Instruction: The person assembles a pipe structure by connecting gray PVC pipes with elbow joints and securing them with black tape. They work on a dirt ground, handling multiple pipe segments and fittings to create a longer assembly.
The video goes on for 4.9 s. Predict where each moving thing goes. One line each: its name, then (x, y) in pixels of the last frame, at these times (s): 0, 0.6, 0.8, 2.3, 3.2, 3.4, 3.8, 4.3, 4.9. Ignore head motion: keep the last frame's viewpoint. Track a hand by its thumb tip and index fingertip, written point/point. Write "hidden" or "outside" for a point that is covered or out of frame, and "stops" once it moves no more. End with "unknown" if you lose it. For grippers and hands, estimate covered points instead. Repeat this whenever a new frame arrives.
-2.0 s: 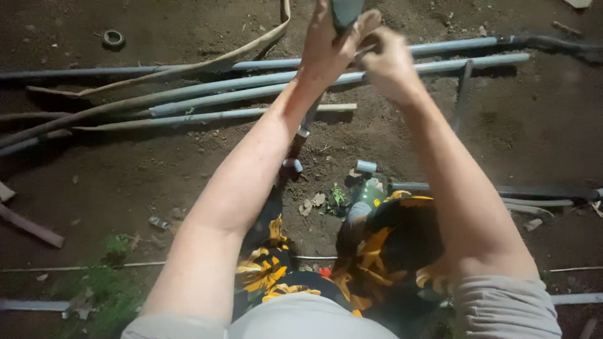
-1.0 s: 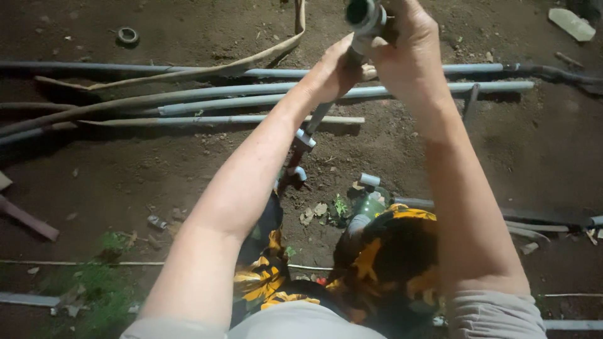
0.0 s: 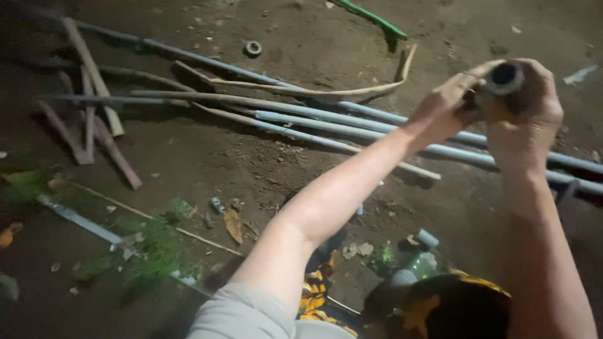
dark gray PVC pipe: (468, 109) (470, 97) (468, 84) (433, 116) (427, 123) (421, 123) (411, 128) (409, 131) (407, 133)
gray threaded elbow fitting: (504, 79) (504, 66) (495, 65) (443, 56) (463, 49) (457, 53) (449, 60) (455, 64) (440, 67)
long dark metal pipe: hidden hidden hidden (580, 330) outside outside outside outside (552, 107)
left hand: (489, 111)/(497, 63) (479, 96)/(489, 63) (476, 96)/(478, 56) (444, 64)/(443, 59) (471, 83)/(464, 58) (464, 85)/(457, 51) (454, 91)/(446, 62) (458, 94)/(449, 65) (453, 96)/(446, 87)
right hand: (488, 91)/(514, 64) (475, 87)/(497, 62) (489, 99)/(492, 94) (472, 272)/(472, 279) outside outside outside outside (566, 171)/(583, 109)

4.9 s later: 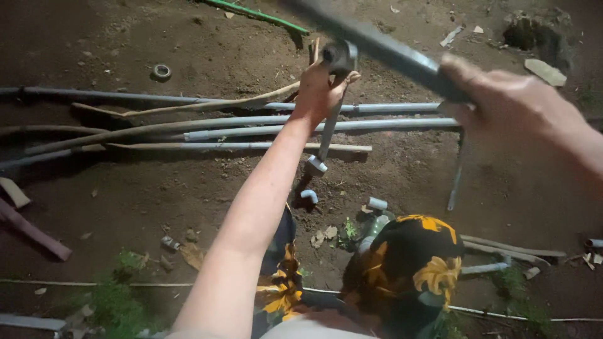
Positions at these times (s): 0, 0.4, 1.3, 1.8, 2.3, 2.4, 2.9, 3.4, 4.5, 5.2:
dark gray PVC pipe: (332, 118) (332, 119) (328, 107) (337, 107) (336, 106) (336, 108) (338, 124) (333, 155) (337, 146) (348, 145)
gray threaded elbow fitting: (340, 55) (344, 55) (299, 41) (313, 47) (308, 42) (303, 39) (320, 50) (300, 43) (307, 90) (307, 90)
long dark metal pipe: (419, 68) (448, 61) (550, 279) (561, 263) (523, 215) stops
light gray PVC pipe with elbow end: (484, 268) (484, 268) (484, 268) (484, 268) (459, 266) (464, 259) (558, 137) (374, 114) (390, 50) (429, 55)
left hand: (358, 77)/(350, 71) (359, 80)/(343, 57) (323, 61)/(319, 52) (331, 63)/(333, 53) (335, 62)/(327, 53) (310, 83)/(338, 58) (351, 72)/(339, 72) (321, 68)/(320, 71) (350, 102)/(354, 96) (362, 85)/(376, 97)
right hand: (451, 115)/(448, 65) (452, 98)/(459, 39) (464, 250)/(468, 255) (445, 265)/(445, 272) (424, 261)/(425, 264) (423, 255)/(428, 255) (534, 136)/(529, 145) (332, 130)/(344, 97) (336, 121)/(347, 108) (368, 94)/(380, 92)

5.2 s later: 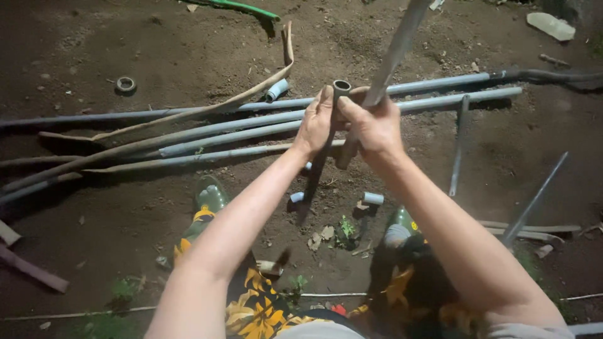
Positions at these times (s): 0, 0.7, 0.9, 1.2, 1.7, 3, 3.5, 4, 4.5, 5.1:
dark gray PVC pipe: (322, 155) (249, 149) (254, 148) (252, 149) (249, 150) (232, 144) (227, 149) (220, 151) (203, 122) (214, 121)
light gray PVC pipe with elbow end: (395, 52) (505, 81) (507, 81) (501, 77) (479, 70) (457, 76) (457, 75) (452, 74) (431, 89) (443, 82)
left hand: (329, 86)/(348, 97) (339, 96)/(333, 109) (347, 101)/(340, 116) (349, 105)/(339, 117) (356, 105)/(355, 112) (346, 110)/(335, 111) (345, 114)/(334, 116) (338, 131)/(329, 110) (302, 118)/(309, 93) (308, 115)/(315, 90)
right hand: (336, 97)/(350, 93) (419, 66)/(414, 81) (424, 68)/(418, 82) (415, 67)/(410, 84) (366, 84)/(372, 97) (403, 71)/(392, 97) (421, 66)/(412, 91) (422, 63)/(418, 88) (411, 75)/(398, 96) (390, 87)/(382, 105)

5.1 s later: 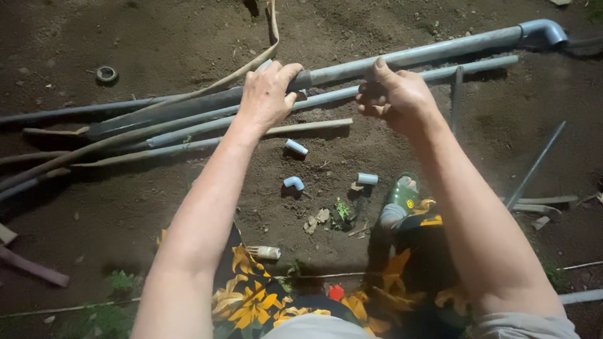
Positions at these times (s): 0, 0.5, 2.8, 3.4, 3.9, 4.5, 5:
dark gray PVC pipe: (193, 106) (192, 110) (240, 143) stops
light gray PVC pipe with elbow end: (433, 52) (390, 83) (359, 112) stops
roll of black tape: (106, 74) (106, 74) (109, 73) (193, 77) (316, 81) (326, 77) (332, 86)
left hand: (293, 95)/(298, 67) (286, 106)/(290, 84) (133, 74)/(127, 73) (214, 35)/(207, 31) (326, 99)/(322, 95) (322, 101)/(320, 94) (328, 111)/(326, 104)
right hand: (375, 59)/(368, 79) (383, 81)/(389, 93) unknown

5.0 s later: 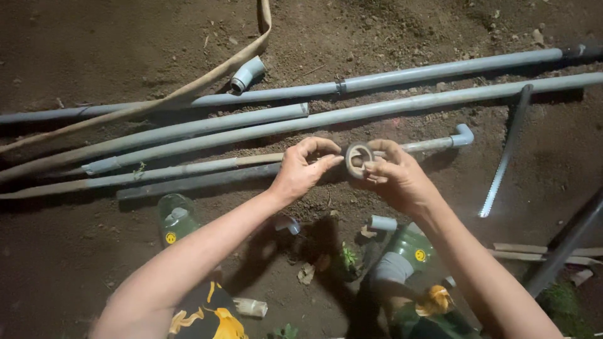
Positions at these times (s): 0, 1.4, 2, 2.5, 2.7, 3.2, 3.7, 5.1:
dark gray PVC pipe: (217, 179) (211, 181) (191, 185) (204, 174) (195, 176) (197, 179) (193, 180) (161, 229)
light gray PVC pipe with elbow end: (410, 148) (382, 153) (390, 153) (389, 132) (386, 134) (397, 132) (397, 134) (404, 86)
roll of black tape: (360, 160) (342, 183) (356, 184) (372, 159) (374, 161) (377, 159) (370, 160) (343, 164)
left hand: (340, 159)/(338, 148) (300, 178)/(296, 159) (298, 181)/(300, 160) (298, 167)/(298, 145) (297, 171)/(299, 150) (297, 168)/(298, 148) (301, 171)/(302, 151) (309, 154)/(306, 136)
right hand: (364, 165)/(369, 142) (334, 179)/(333, 176) (353, 172)/(358, 147) (366, 149)/(377, 127) (367, 148)/(380, 126) (369, 149)/(381, 128) (358, 156)/(369, 134) (345, 154)/(348, 150)

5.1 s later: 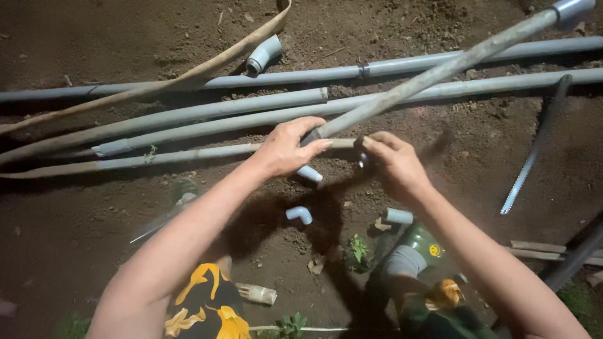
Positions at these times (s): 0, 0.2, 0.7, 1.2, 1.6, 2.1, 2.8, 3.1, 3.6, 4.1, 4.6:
dark gray PVC pipe: (174, 215) (180, 214) (197, 200) (197, 202) (197, 202) (200, 203) (206, 199) (204, 201) (214, 189) (217, 183) (209, 191)
light gray PVC pipe with elbow end: (448, 69) (456, 76) (472, 105) (477, 101) (472, 97) (473, 110) (469, 112) (468, 109) (461, 111) (455, 119) (456, 102)
roll of black tape: (363, 153) (365, 153) (358, 170) (354, 166) (350, 165) (349, 163) (348, 165) (348, 168) (342, 174) (341, 180) (353, 183)
left hand: (329, 141)/(326, 122) (335, 150)/(332, 130) (340, 160)/(342, 139) (343, 166)/(346, 140) (336, 166)/(339, 135) (341, 175)/(339, 123) (336, 170)/(336, 143) (334, 166)/(335, 145) (332, 160)/(332, 141) (331, 162)/(332, 143) (334, 157)/(333, 137)
right hand: (367, 142)/(369, 138) (363, 148)/(364, 145) (351, 156)/(352, 149) (348, 159)/(347, 158) (333, 168)/(335, 148) (336, 174)/(344, 138) (332, 180)/(340, 139) (330, 178)/(337, 150) (337, 192)/(344, 163) (337, 200)/(335, 165) (348, 198)/(347, 163)

